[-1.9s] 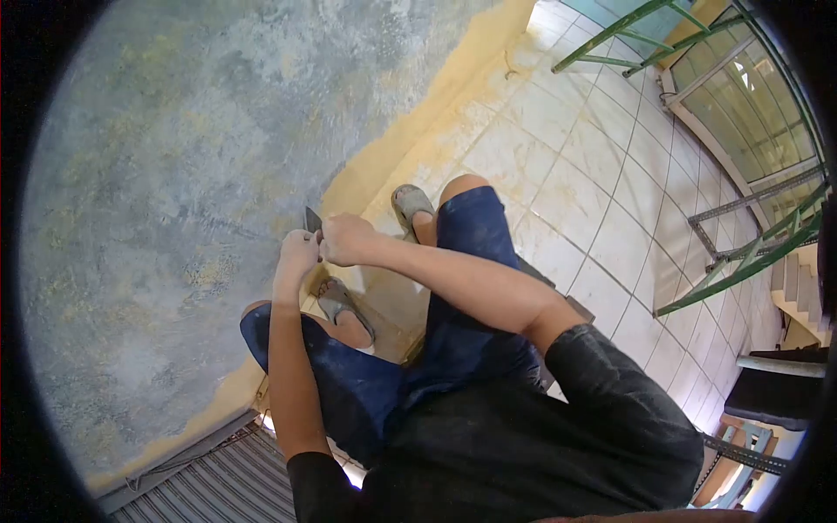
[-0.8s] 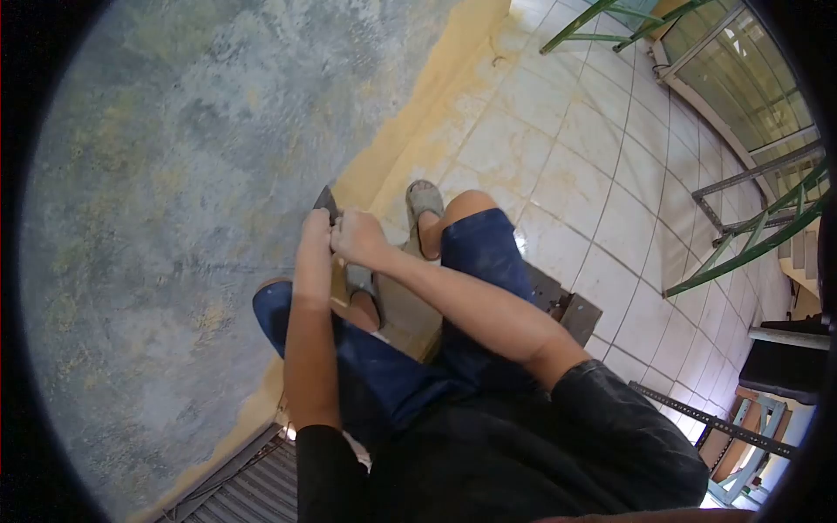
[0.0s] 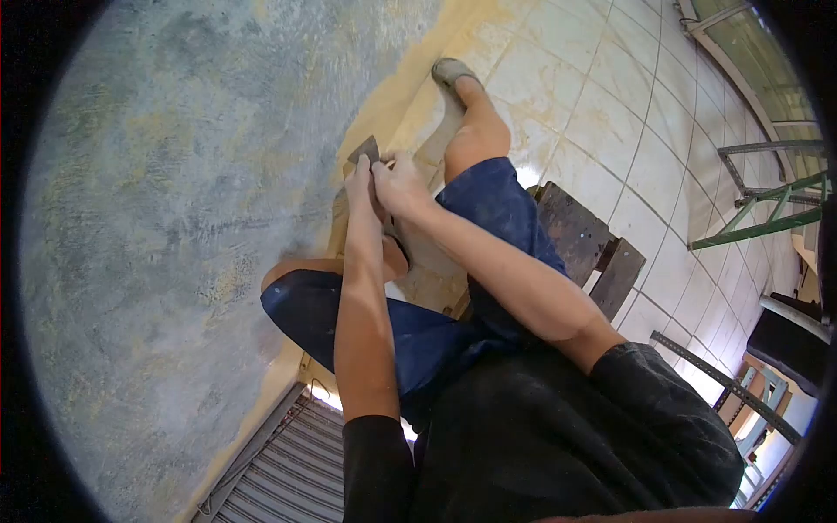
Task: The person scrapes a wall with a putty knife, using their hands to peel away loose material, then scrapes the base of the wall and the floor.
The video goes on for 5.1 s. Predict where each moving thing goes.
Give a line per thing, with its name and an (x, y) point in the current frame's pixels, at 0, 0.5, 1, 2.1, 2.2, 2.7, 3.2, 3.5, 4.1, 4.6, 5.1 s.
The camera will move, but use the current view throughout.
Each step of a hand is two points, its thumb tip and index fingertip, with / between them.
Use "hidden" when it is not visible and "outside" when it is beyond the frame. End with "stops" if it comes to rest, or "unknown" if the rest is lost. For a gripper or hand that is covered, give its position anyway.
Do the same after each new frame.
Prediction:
metal putty knife: (370, 154) (364, 147) (362, 145) (367, 144) (365, 142) (364, 147) (361, 139) stops
left hand: (360, 155)/(376, 160) (362, 147)/(371, 154) (356, 144)/(370, 142) (360, 142)/(375, 143) (364, 146)/(377, 150) (358, 147)/(367, 146) (358, 142)/(371, 150) stops
right hand: (379, 159)/(381, 161) (379, 149)/(376, 160) (382, 151)/(382, 165) (380, 144)/(379, 159) (381, 146)/(380, 160) (373, 147)/(376, 156) (383, 148)/(383, 162) (381, 145)/(378, 159) stops

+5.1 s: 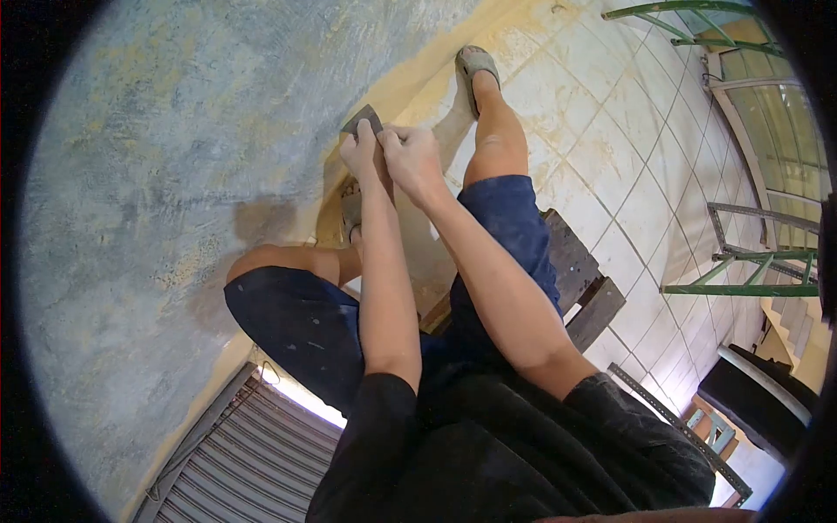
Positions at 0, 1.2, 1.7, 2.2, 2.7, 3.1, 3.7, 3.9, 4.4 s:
metal putty knife: (370, 122) (368, 125) (370, 129) (368, 131) (369, 131) (363, 131) (368, 135) stops
left hand: (364, 120)/(372, 135) (363, 125)/(372, 139) (364, 127)/(369, 146) (360, 127)/(367, 146) (364, 130)/(367, 146) (358, 129)/(363, 152) stops
right hand: (388, 132)/(388, 138) (385, 133)/(384, 138) (384, 142)/(382, 149) (387, 140)/(382, 150) (388, 145)/(384, 158) (383, 145)/(377, 154) (384, 146)/(379, 152) (377, 145)/(373, 151) (378, 151)/(375, 156)

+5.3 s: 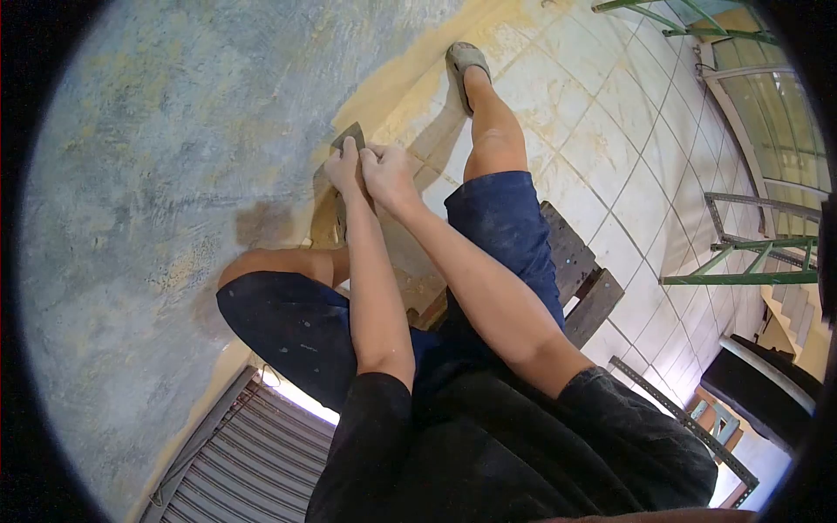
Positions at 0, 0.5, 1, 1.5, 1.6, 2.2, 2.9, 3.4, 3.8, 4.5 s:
metal putty knife: (354, 139) (349, 135) (351, 137) (351, 141) (348, 139) (334, 164) (339, 147) (337, 147) (337, 154) (342, 161)
left hand: (348, 132)/(353, 153) (343, 135)/(349, 157) (342, 131)/(349, 154) (345, 140)/(351, 157) (344, 140)/(350, 156) (327, 168)/(340, 170) (332, 154)/(339, 159) (337, 156)/(344, 162) (340, 172)/(347, 177) unknown
right hand: (368, 148)/(363, 156) (364, 151)/(361, 155) (365, 146)/(361, 155) (365, 154)/(362, 160) (362, 154)/(360, 159) (353, 180)/(354, 190) (348, 155)/(352, 169) (345, 153)/(354, 173) (350, 167)/(354, 181) (351, 180)/(355, 192)

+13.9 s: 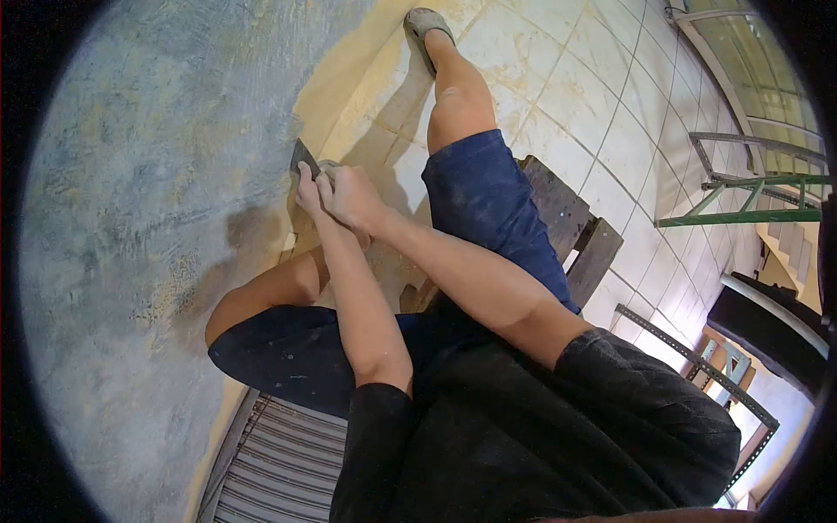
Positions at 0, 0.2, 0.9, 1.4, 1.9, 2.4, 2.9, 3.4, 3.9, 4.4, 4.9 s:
metal putty knife: (307, 161) (308, 157) (312, 160) (307, 162) (323, 145) (331, 146) (303, 159) (314, 145) (308, 155) (314, 158) (313, 143)
left hand: (303, 157)/(317, 161) (300, 154)/(318, 157) (303, 161)/(320, 169) (302, 158)/(315, 166) (327, 159)/(326, 178) (284, 197)/(271, 187) (320, 181)/(316, 161) (326, 165)/(316, 158) (332, 180)/(331, 171) (305, 205)/(296, 197) (266, 201)/(250, 186)
right hand: (321, 176)/(326, 181) (320, 174)/(326, 176) (322, 176)/(327, 177) (321, 177)/(327, 182) (341, 155)/(347, 172) (347, 156)/(358, 168) (315, 168)/(318, 184) (330, 157)/(321, 169) (322, 174)/(308, 179) (324, 172)/(315, 169) (322, 155)/(315, 151)

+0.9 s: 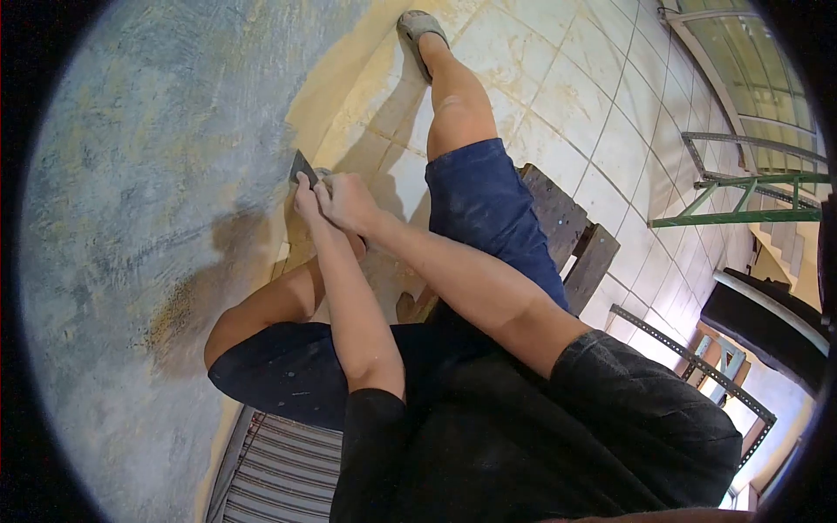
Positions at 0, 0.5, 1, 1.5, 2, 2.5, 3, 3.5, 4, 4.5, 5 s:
metal putty knife: (306, 170) (301, 173) (319, 156) (328, 157) (299, 172) (310, 157) (303, 168) (310, 169) (308, 154) (305, 165) (306, 161)
left hand: (296, 171)/(314, 178) (296, 168)/(309, 175) (323, 171)/(323, 190) (280, 212)/(266, 201) (316, 195)/(311, 174) (322, 177)/(311, 169) (330, 194)/(328, 183) (301, 220)/(292, 211) (260, 215)/(243, 199) stops
right hand: (318, 189)/(323, 189) (317, 189)/(323, 194) (337, 166)/(343, 184) (345, 168)/(355, 180) (312, 182)/(315, 199) (327, 170)/(318, 182) (318, 187)/(304, 192) (320, 185)/(310, 181) (317, 166)/(310, 161) (317, 179)/(315, 168) (311, 176)/(308, 169)

